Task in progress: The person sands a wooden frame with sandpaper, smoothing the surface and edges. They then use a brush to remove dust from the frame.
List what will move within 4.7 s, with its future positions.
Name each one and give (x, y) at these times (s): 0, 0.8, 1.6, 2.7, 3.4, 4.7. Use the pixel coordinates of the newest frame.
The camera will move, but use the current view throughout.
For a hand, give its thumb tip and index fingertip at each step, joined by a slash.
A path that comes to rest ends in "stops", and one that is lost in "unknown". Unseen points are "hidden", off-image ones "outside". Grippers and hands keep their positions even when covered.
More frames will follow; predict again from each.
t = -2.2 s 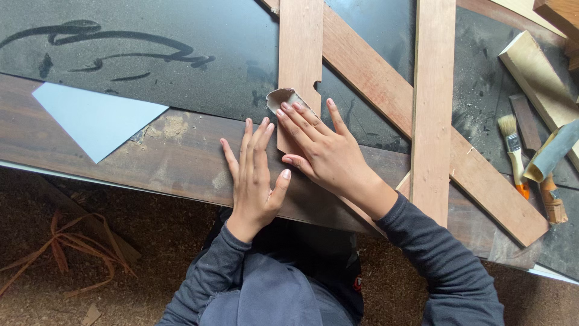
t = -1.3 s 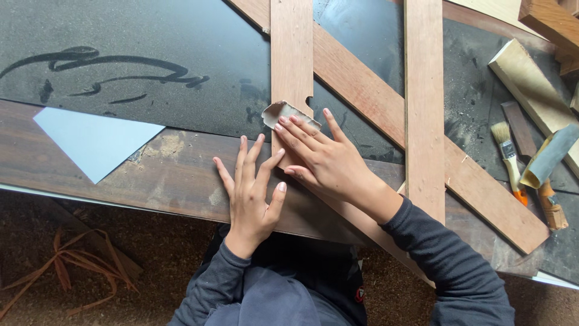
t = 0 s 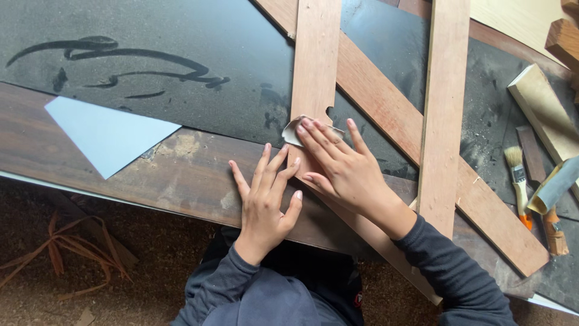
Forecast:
small worn piece of sandpaper: (309, 131) (313, 122) (314, 104) (318, 102) (323, 73) (322, 83)
left hand: (298, 193)/(298, 163) (299, 195)/(300, 163) (301, 197)/(301, 164) (306, 197)/(303, 162) (306, 197)/(304, 165) (323, 204)/(316, 162)
right hand: (302, 175)/(301, 127) (306, 165)/(302, 119) (301, 149)/(306, 98) (304, 147)/(310, 96) (313, 115)/(317, 69) (309, 130)/(315, 78)

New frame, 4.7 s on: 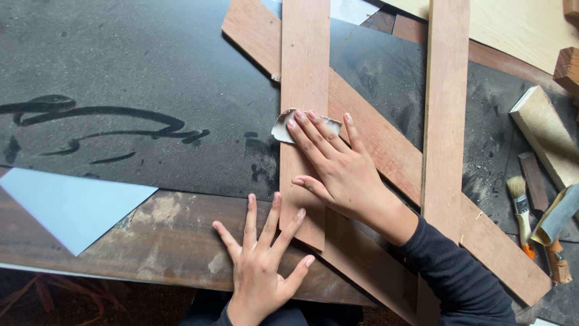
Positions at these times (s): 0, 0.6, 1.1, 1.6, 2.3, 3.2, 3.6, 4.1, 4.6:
small worn piece of sandpaper: (304, 127) (303, 83) (310, 101) (311, 66) (308, 55) (310, 57) (309, 50) (315, 68) (308, 52)
left hand: (311, 258)/(301, 212) (307, 250)/(303, 212) (309, 251)/(305, 214) (309, 249)/(305, 217) (312, 250)/(306, 220) (312, 235)/(307, 185) (314, 237)/(309, 187) stops
right hand: (293, 178)/(295, 122) (293, 130)/(294, 76) (305, 149)/(298, 98) (307, 114)/(303, 64) (303, 101)/(295, 51) (299, 108)/(301, 53) (301, 99)/(299, 45) (307, 117)/(307, 64) (294, 98)/(299, 39)

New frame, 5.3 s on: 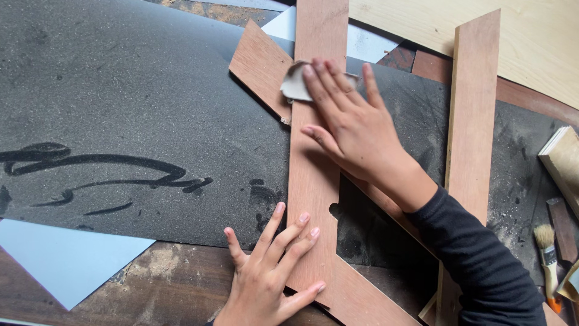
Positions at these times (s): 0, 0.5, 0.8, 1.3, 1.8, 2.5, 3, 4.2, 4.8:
small worn piece of sandpaper: (316, 82) (321, 96) (313, 125) (318, 112) (324, 150) (311, 175) (304, 170) (308, 205) (311, 244)
left hand: (324, 285)/(315, 236) (322, 285)/(313, 233) (320, 288)/(312, 236) (320, 292)/(313, 241) (315, 285)/(310, 250) (311, 291)/(267, 242) (309, 284)/(276, 234) (311, 286)/(279, 239) (313, 290)/(262, 239)
right hand: (302, 126)/(308, 67) (305, 138)/(317, 81) (303, 172)/(308, 114) (300, 150)/(312, 95) (303, 195)/(313, 141) (296, 216)/(301, 165) (290, 212)/(292, 162) (293, 246)/(298, 195) (301, 286)/(302, 237)

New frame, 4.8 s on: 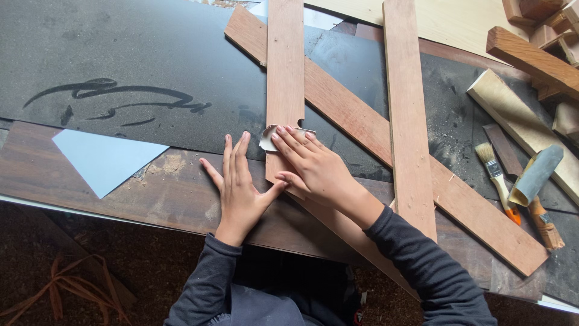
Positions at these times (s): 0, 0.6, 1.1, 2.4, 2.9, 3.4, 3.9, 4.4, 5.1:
small worn piece of sandpaper: (284, 139) (282, 157) (282, 147) (292, 182) (296, 190) (299, 191) (302, 184) (306, 185) (322, 99)
left hand: (289, 184)/(247, 136) (290, 191)/(245, 138) (281, 185)/(247, 140) (274, 182)/(263, 147) (275, 179)/(264, 146) (279, 182)/(264, 146) (281, 183)/(265, 144) (280, 189)/(263, 146) (284, 189)/(280, 150)
right hand: (278, 175)/(277, 134) (277, 193)/(272, 153) (270, 184)/(274, 141) (286, 219)/(284, 177) (303, 214)/(287, 185) (294, 222)/(287, 187) (307, 208)/(293, 179) (327, 192)/(310, 181) (327, 112)/(318, 99)

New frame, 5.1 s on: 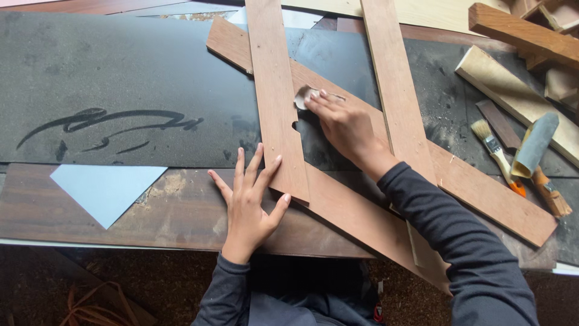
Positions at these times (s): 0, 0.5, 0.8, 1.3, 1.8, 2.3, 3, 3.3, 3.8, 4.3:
small worn piece of sandpaper: (313, 99) (311, 96) (310, 86) (309, 68) (308, 78) (312, 88) (316, 74) (331, 108) (317, 81) (340, 114)
right hand: (320, 111)/(310, 100) (308, 126)/(303, 91) (294, 124)/(300, 83) (293, 102)/(301, 65) (291, 113)/(299, 77) (294, 124)/(299, 85) (290, 105)/(300, 67) (308, 144)/(317, 101) (296, 113)/(303, 75) (317, 149)/(325, 106)

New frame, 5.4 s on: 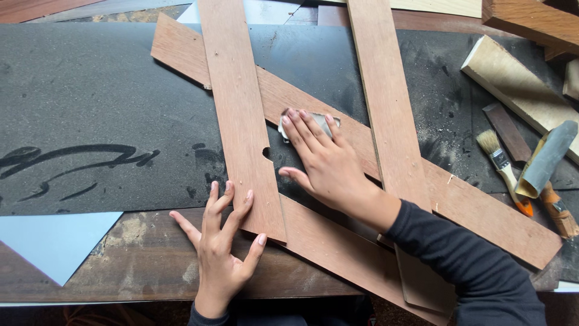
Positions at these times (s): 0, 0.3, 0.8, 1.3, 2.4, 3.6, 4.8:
small worn piece of sandpaper: (307, 127) (305, 105) (331, 145) (323, 111) (344, 145) (347, 155) (343, 133)
right hand: (281, 172)/(287, 118) (279, 147)/(288, 96) (301, 188)/(313, 134) (297, 152)/(307, 102) (306, 185)/(334, 134) (310, 198)/(337, 146) (320, 178)/(334, 131)

